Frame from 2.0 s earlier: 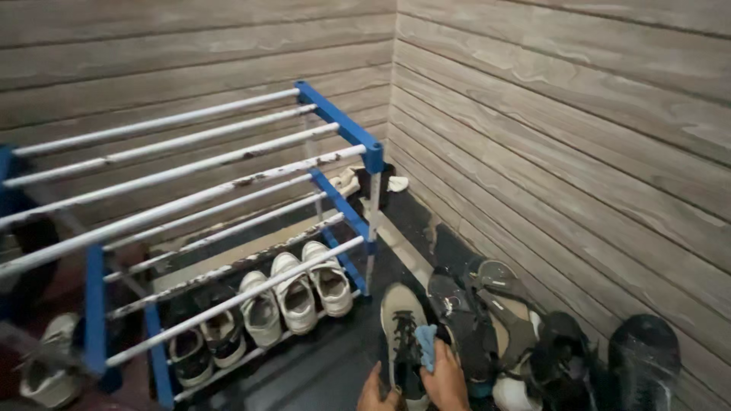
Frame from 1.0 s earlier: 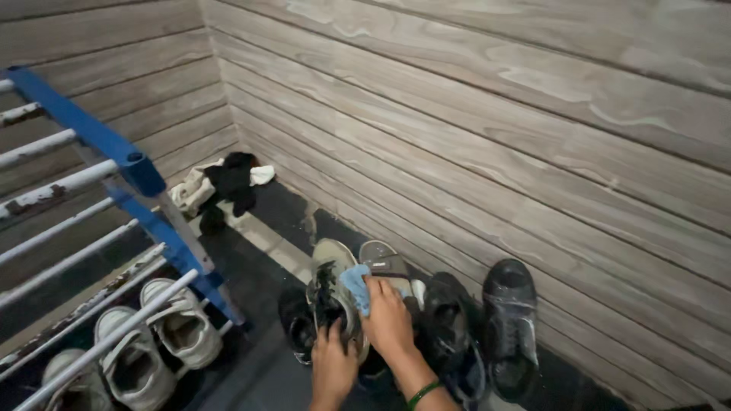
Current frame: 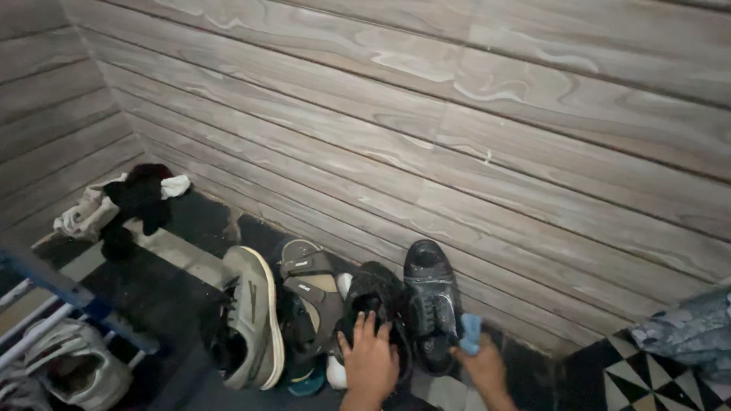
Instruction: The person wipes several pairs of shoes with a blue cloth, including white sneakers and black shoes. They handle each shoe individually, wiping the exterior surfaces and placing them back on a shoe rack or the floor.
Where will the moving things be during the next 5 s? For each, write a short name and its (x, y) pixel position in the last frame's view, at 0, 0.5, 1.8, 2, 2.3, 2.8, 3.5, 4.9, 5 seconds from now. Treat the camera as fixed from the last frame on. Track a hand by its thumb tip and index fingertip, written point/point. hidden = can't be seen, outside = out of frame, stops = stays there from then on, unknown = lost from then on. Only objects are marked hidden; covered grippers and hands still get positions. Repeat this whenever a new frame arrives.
blue cloth: (469, 333) (456, 343) (485, 327) (485, 326) (464, 313) (403, 312) (399, 237) (254, 260) (284, 224)
black leather dress shoe: (372, 308) (368, 316) (354, 300) (371, 328) (378, 329) (371, 305) (336, 304) (339, 360) (345, 343)
left hand: (396, 349)/(388, 322) (392, 363)/(388, 336) (358, 348)/(353, 345) (377, 376)/(371, 377) (381, 379)/(377, 385) (394, 383)/(388, 377) (309, 354)/(243, 297) outside/(228, 360) outside/(248, 358)
right hand: (457, 351)/(474, 341) (445, 360)/(462, 351) (470, 336)/(487, 334) (469, 335)/(486, 332) (449, 326)/(463, 317) (405, 333)/(415, 313) (413, 241)/(408, 227) (279, 296)/(254, 259) (299, 256)/(287, 211)

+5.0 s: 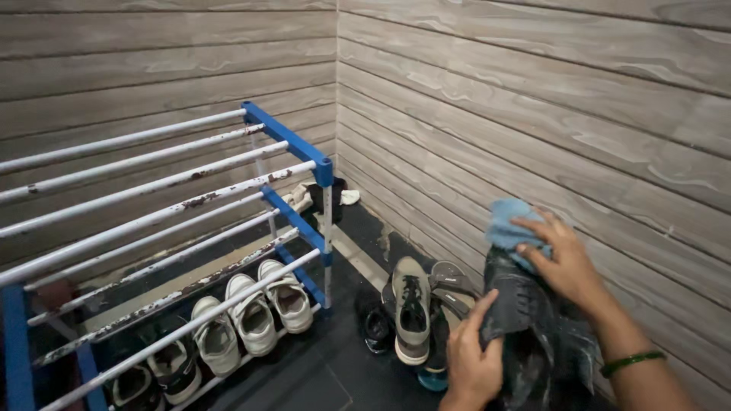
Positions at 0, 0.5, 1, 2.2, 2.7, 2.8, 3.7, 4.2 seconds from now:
blue cloth: (514, 227) (520, 215) (514, 298) hidden (493, 268) (491, 296) (498, 312) (474, 322)
black leather dress shoe: (520, 325) (480, 297) (438, 284) (466, 279) (469, 300) (476, 292) (409, 285) (401, 290)
left hand: (494, 330)/(492, 291) (471, 318)/(445, 276) (425, 301)/(403, 273) (456, 299)/(474, 290) (453, 314)/(464, 307) (464, 324)/(472, 309) (399, 299)/(436, 286) (384, 304)/(414, 291)
right hand: (520, 249)/(517, 220) (528, 243)/(530, 214) (527, 312)/(526, 287) (517, 304)/(508, 293) (550, 313)/(504, 280) (525, 323)/(486, 318) (542, 338)/(513, 300) (492, 356)/(466, 333)

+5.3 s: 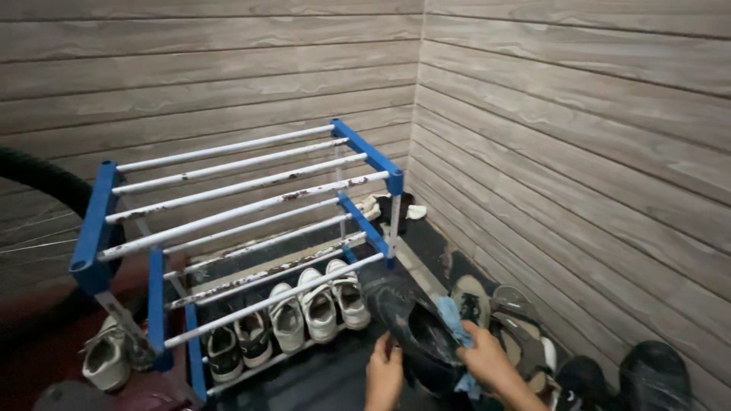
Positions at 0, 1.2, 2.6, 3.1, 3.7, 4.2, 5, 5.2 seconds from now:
blue cloth: (456, 328) (364, 214) outside outside (524, 398) (496, 314) (458, 336) (455, 347)
black leather dress shoe: (418, 337) (347, 233) stops
black leather dress shoe: (656, 379) (656, 379) (656, 379) (685, 398) (467, 330) (461, 330) (457, 319) (446, 318)
left hand: (396, 347)/(389, 333) (373, 284)/(357, 271) outside outside (500, 372)/(496, 358) (429, 353)/(451, 337) (421, 355)/(448, 336) (418, 354)/(449, 337)
right hand: (461, 352)/(457, 326) (367, 233)/(374, 217) outside outside (449, 384)/(466, 365) (521, 353)/(515, 321) (472, 377)/(462, 352) (472, 381)/(461, 357)

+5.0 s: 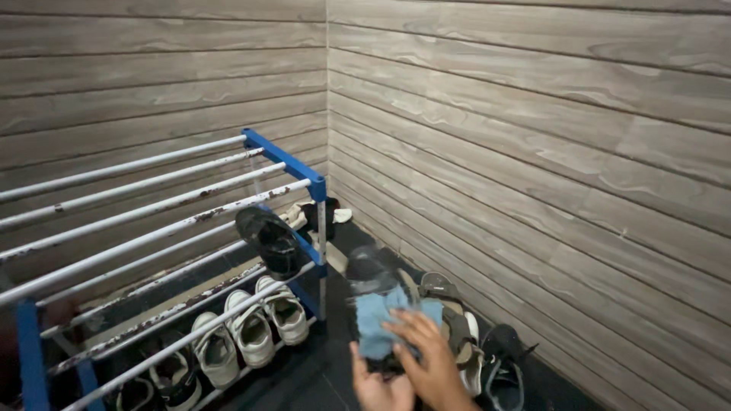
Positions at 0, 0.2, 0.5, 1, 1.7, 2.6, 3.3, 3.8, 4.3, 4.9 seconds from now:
blue cloth: (383, 320) (381, 331) (385, 342) (394, 300) (386, 298) (379, 318) (391, 345) (428, 292) (466, 257) (434, 244)
black leather dress shoe: (378, 304) (369, 306) (354, 310) (400, 313) (398, 313) (387, 300) (384, 305) (400, 290) (448, 286) (441, 280)
left hand: (353, 347)/(376, 323) (350, 346)/(376, 323) (334, 350)/(359, 320) (386, 346)/(409, 344) (399, 337)/(423, 338) (361, 334)/(391, 323) (348, 340)/(377, 326) (375, 314)/(401, 296) (433, 275)/(466, 270) (459, 299)/(466, 289)
right hand: (398, 355)/(388, 334) (400, 359)/(388, 339) (398, 356)/(392, 335) (411, 327)/(398, 308) (409, 315)/(393, 300) (393, 334)/(389, 317) (407, 364)/(397, 348) (442, 315)/(442, 295) (471, 272)/(472, 257) (454, 254)/(443, 239)

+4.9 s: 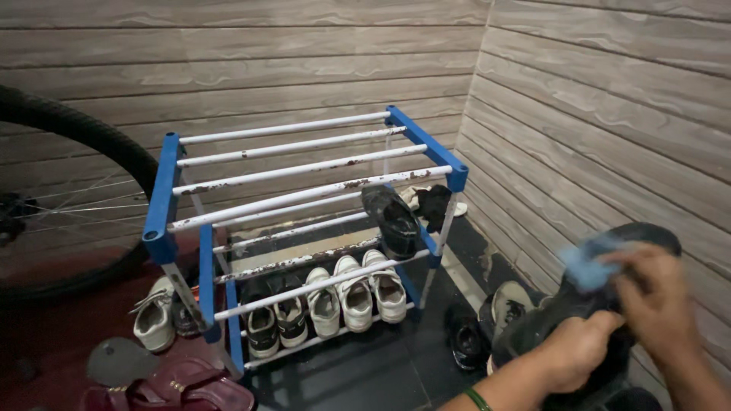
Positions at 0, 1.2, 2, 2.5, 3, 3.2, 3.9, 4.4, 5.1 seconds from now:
blue cloth: (592, 263) (713, 252) (621, 269) (613, 273) (699, 263) outside (710, 238) (648, 298) (612, 336)
black leather dress shoe: (577, 306) (606, 276) (570, 261) (567, 271) (637, 273) (615, 254) (594, 225) (572, 216) (599, 221)
left hand: (608, 336)/(617, 327) (578, 275)/(607, 279) (528, 251)/(574, 242) (611, 263)/(637, 269) (605, 259)/(597, 260) (583, 253)/(573, 243) (540, 241)/(581, 248) (528, 242)/(572, 247) (543, 247)/(569, 246)
right hand: (620, 282)/(607, 260) (715, 258)/(724, 246) (607, 305)/(625, 277) (601, 310)/(622, 289) (684, 269)/(673, 275) outside/(716, 209) (730, 249)/(727, 204) (663, 298)/(658, 250) (615, 310)/(598, 289)

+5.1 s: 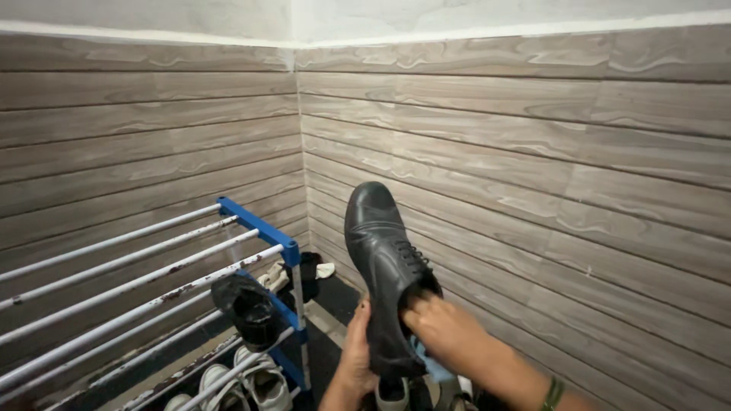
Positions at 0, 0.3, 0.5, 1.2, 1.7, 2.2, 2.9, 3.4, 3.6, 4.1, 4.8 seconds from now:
blue cloth: (429, 358) (447, 337) (415, 320) (477, 356) (390, 378) (234, 364) (226, 345) (296, 368) (338, 366) (375, 307) (135, 311)
black leather dress shoe: (391, 272) (395, 272) (392, 262) (410, 310) (323, 376) (189, 328) (198, 317) (212, 340) (212, 340) (212, 340) hidden
left hand: (365, 302)/(386, 293) (371, 306)/(386, 292) (382, 311)/(381, 289) (388, 326)/(400, 310) outside/(328, 407) (215, 354)/(202, 348) (205, 348)/(192, 341) (295, 400)/(271, 358) (339, 402)/(318, 359) (383, 368)/(354, 321) (128, 405)/(85, 347)
right hand: (426, 336)/(412, 323) (446, 311)/(430, 299) (417, 292)/(411, 289) (453, 328)/(458, 308) (383, 375)/(371, 355) (234, 339)/(237, 326) (222, 331)/(230, 307) (301, 387)/(295, 355) (346, 382)/(331, 354) (382, 353)/(372, 308) (140, 370)/(125, 329)

